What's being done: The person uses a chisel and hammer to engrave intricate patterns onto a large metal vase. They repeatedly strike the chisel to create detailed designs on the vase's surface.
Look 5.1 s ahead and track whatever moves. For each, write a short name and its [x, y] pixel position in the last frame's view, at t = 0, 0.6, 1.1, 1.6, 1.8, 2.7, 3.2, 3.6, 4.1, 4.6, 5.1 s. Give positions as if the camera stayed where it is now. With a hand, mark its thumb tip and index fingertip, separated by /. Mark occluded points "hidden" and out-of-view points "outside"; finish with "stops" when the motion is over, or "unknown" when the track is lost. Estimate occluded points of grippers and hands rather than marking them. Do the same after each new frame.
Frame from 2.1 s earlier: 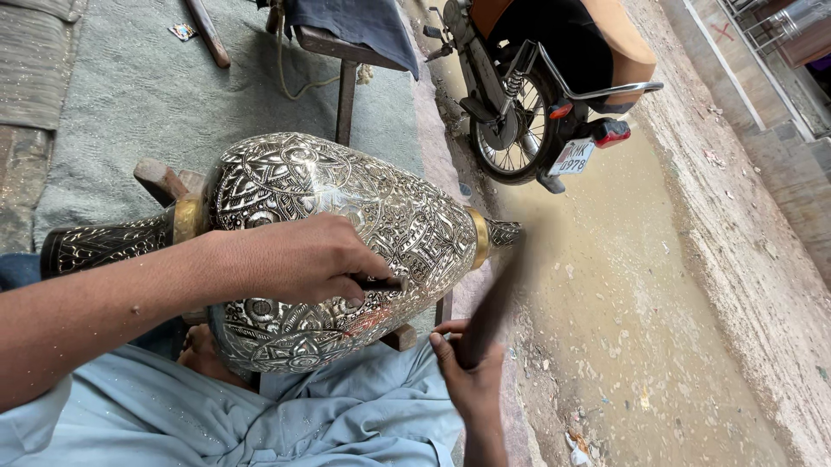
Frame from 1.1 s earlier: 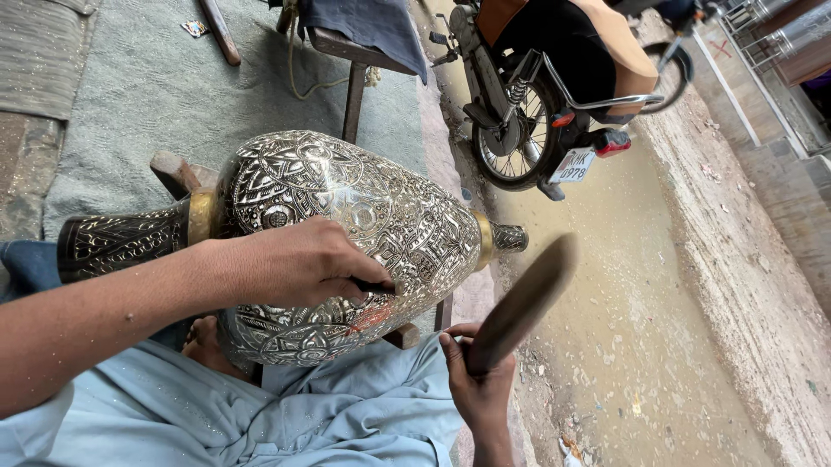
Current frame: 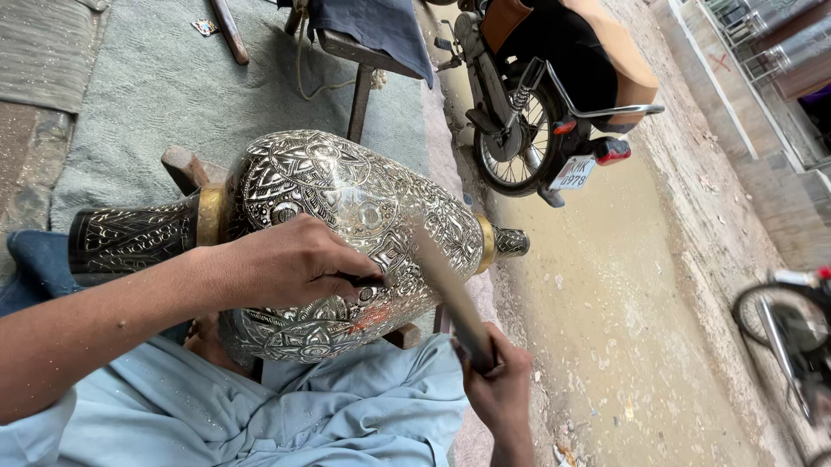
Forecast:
small metal chisel: [366, 280] [361, 279] [341, 279] [358, 287] [355, 284] [332, 292] [331, 293] [322, 300] [315, 300] [309, 301] [307, 302]
flat wooden striking stick: [454, 301] [443, 286] [410, 290] [526, 302] [486, 323] [489, 319] [415, 288] [405, 291] [370, 293] [383, 286] [364, 292]
left hand: [358, 300]/[380, 281] [352, 301]/[374, 279] [351, 298]/[358, 281] [347, 298]/[366, 277] [345, 303]/[362, 278] [328, 307]/[340, 286] [327, 313]/[340, 287] [324, 316]/[331, 291] [315, 313]/[319, 294] stops
right hand: [455, 344]/[459, 334] [447, 332]/[451, 321] [461, 331]/[463, 315] [465, 341]/[463, 319] [466, 339]/[462, 320] [471, 338]/[467, 321] [466, 335]/[467, 316] [463, 345]/[458, 323] [464, 336]/[456, 313] [459, 332]/[454, 304] [462, 334]/[453, 313]

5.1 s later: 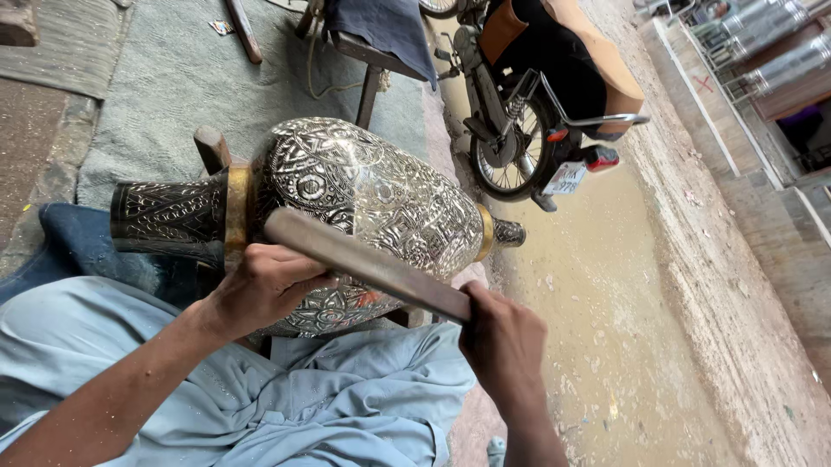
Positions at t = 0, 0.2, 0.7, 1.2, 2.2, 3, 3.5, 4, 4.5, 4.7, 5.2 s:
small metal chisel: [327, 275] [324, 275] [321, 275] [316, 229] [369, 258] [373, 263] [369, 265] [368, 263] [361, 268] [358, 270] [351, 272]
flat wooden striking stick: [379, 270] [378, 271] [394, 329] [411, 297] [418, 267] [433, 269] [529, 275] [430, 270] [471, 307] [468, 311] [453, 283]
left hand: [332, 282]/[335, 270] [329, 283]/[326, 269] [318, 284]/[327, 264] [338, 246]/[334, 231] [373, 272]/[384, 254] [364, 278]/[381, 258] [361, 278]/[375, 258] [359, 278]/[371, 259] [356, 281]/[363, 262] [352, 284]/[363, 263] [349, 287]/[361, 265]
right hand: [468, 312]/[462, 291] [467, 316]/[458, 295] [455, 328]/[448, 302] [410, 332]/[427, 339] [455, 297]/[458, 283] [440, 303]/[450, 295] [443, 305]/[443, 297] [442, 311]/[446, 300] [450, 311]/[451, 297] [448, 315]/[447, 299] [453, 302]/[457, 291]

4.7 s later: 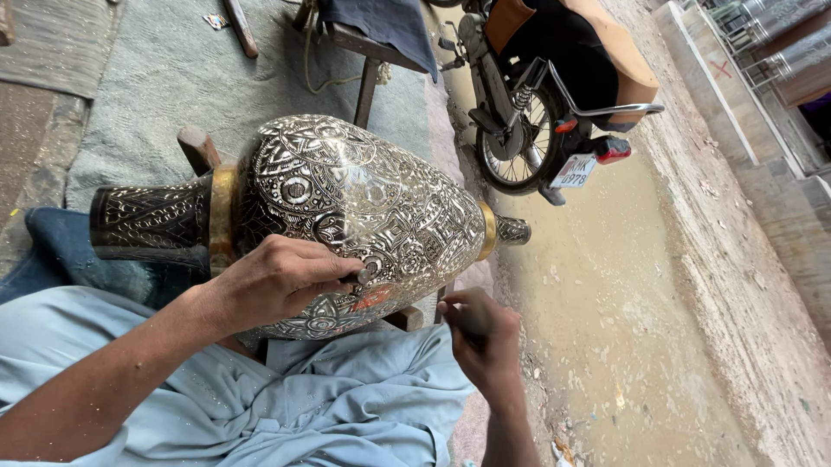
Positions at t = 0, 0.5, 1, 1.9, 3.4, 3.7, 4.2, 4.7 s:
small metal chisel: [353, 276] [347, 278] [336, 276] [291, 252] hidden [315, 268] [324, 268] hidden
flat wooden striking stick: [470, 315] [454, 286] [554, 293] [413, 247] [364, 243] [386, 253] [382, 237] [394, 258]
left hand: [347, 291]/[359, 268] [344, 293]/[356, 271] [338, 288]/[342, 264] [312, 255]/[301, 246] [338, 269]/[330, 253] [340, 273]/[329, 264] [340, 275]/[330, 264] [347, 276]/[339, 261]
right hand: [449, 320]/[448, 303] [454, 307]/[458, 295] [469, 312]/[463, 290] [461, 275]/[456, 258] [470, 267]/[460, 247] [464, 277]/[448, 248] [460, 283]/[444, 257] [466, 284]/[451, 249]

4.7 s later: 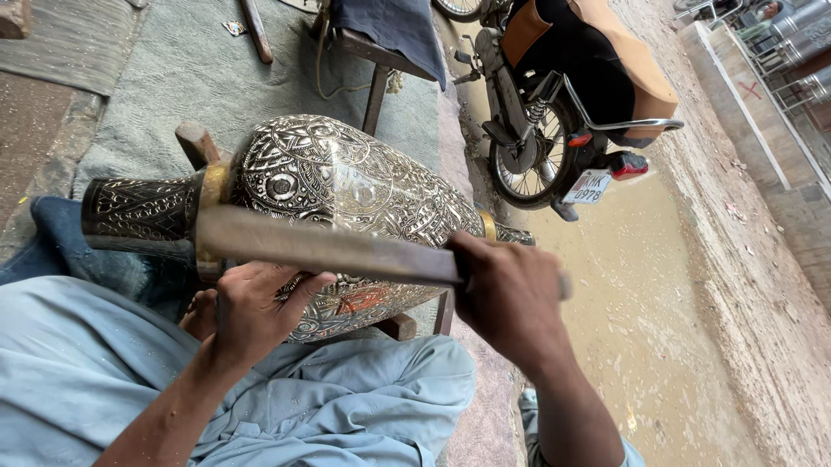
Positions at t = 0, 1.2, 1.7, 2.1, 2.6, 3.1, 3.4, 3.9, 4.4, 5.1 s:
small metal chisel: hidden hidden [335, 278] [307, 262] [270, 241] [277, 231] [275, 254] hidden hidden hidden
flat wooden striking stick: [377, 257] [391, 265] [453, 275] [393, 270] [406, 228] [244, 175] [375, 222] [362, 232] [309, 228] [400, 247]
left hand: [329, 274]/[321, 260] [336, 282]/[335, 267] [337, 287]/[343, 271] [295, 254]/[290, 241] [292, 249]/[273, 234] [299, 238]/[286, 225] [309, 246]/[296, 227] [305, 248]/[293, 229] [314, 248]/[308, 233] [321, 259]/[308, 237]
right hand: [451, 286]/[436, 249] [468, 292]/[457, 256] [453, 289]/[450, 272] [463, 301]/[456, 274] [464, 236]/[461, 235] [434, 212]/[427, 209] [441, 220]/[439, 228] [450, 233]/[446, 227] [434, 241]/[423, 226] [463, 259]/[447, 236]

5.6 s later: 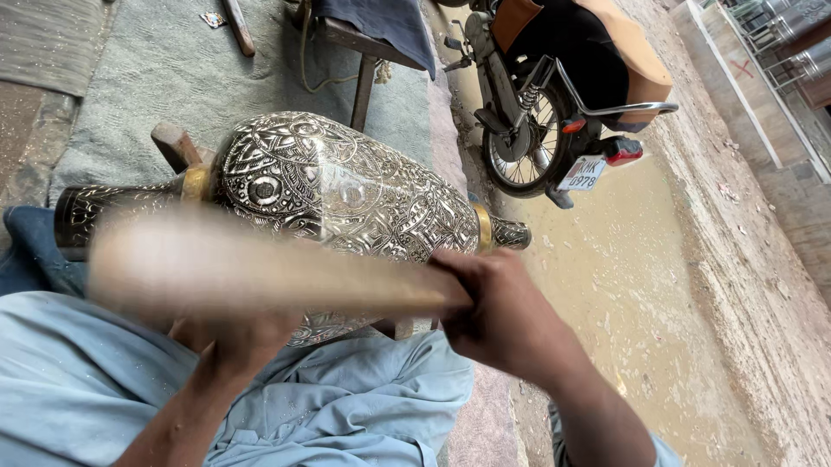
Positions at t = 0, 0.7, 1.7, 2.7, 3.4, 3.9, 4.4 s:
small metal chisel: hidden hidden hidden hidden [337, 282] [340, 291] [354, 306]
flat wooden striking stick: [299, 276] [360, 256] [377, 254] [391, 267] [466, 282] [400, 287] [536, 390]
left hand: [320, 268]/[308, 254] [326, 271]/[316, 258] [335, 275]/[329, 259] [341, 289]/[338, 270] [341, 296]/[339, 274] [347, 301]/[345, 285] [349, 312]/[360, 293]
right hand: [460, 290]/[442, 260] [456, 286]/[444, 260] [461, 281]/[459, 255] [468, 298]/[461, 271] [471, 320]/[464, 290] [470, 327]/[464, 300] [457, 334]/[463, 327]

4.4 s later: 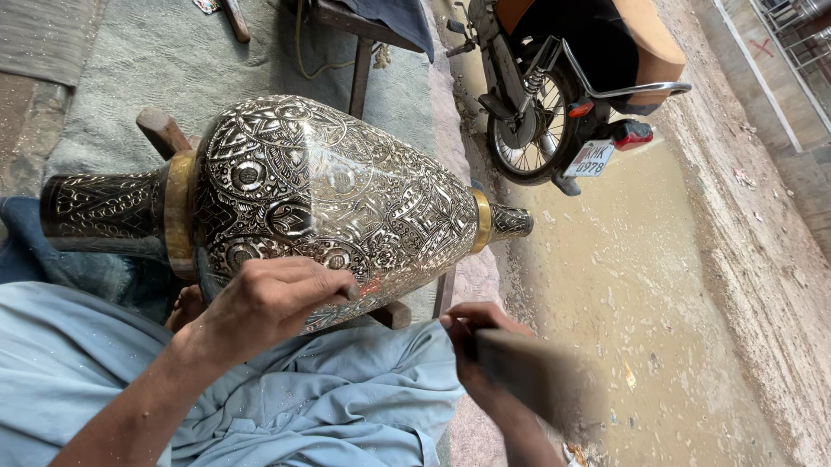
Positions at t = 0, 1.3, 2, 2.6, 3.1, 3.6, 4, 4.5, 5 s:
small metal chisel: [344, 291] hidden hidden hidden hidden hidden [243, 231] [218, 209] [190, 184]
flat wooden striking stick: [532, 376] [260, 206] [314, 200] [270, 213] [346, 200] [120, 183] [211, 178] [161, 193] [378, 192]
left hand: [340, 297]/[350, 278] [253, 258]/[238, 246] [255, 252]/[238, 242] [258, 246]/[249, 233] [260, 245]/[246, 229] [270, 251]/[256, 241] [274, 236]/[268, 229] [268, 237]/[260, 218] [285, 243]/[277, 224]
right hand: [453, 319]/[459, 313] [312, 183]/[320, 179] [344, 186]/[361, 196] [363, 196]/[360, 201] [398, 178]/[406, 193] [333, 190]/[298, 180] [395, 170]/[374, 180] [374, 187]/[323, 160] [416, 209]/[387, 176]

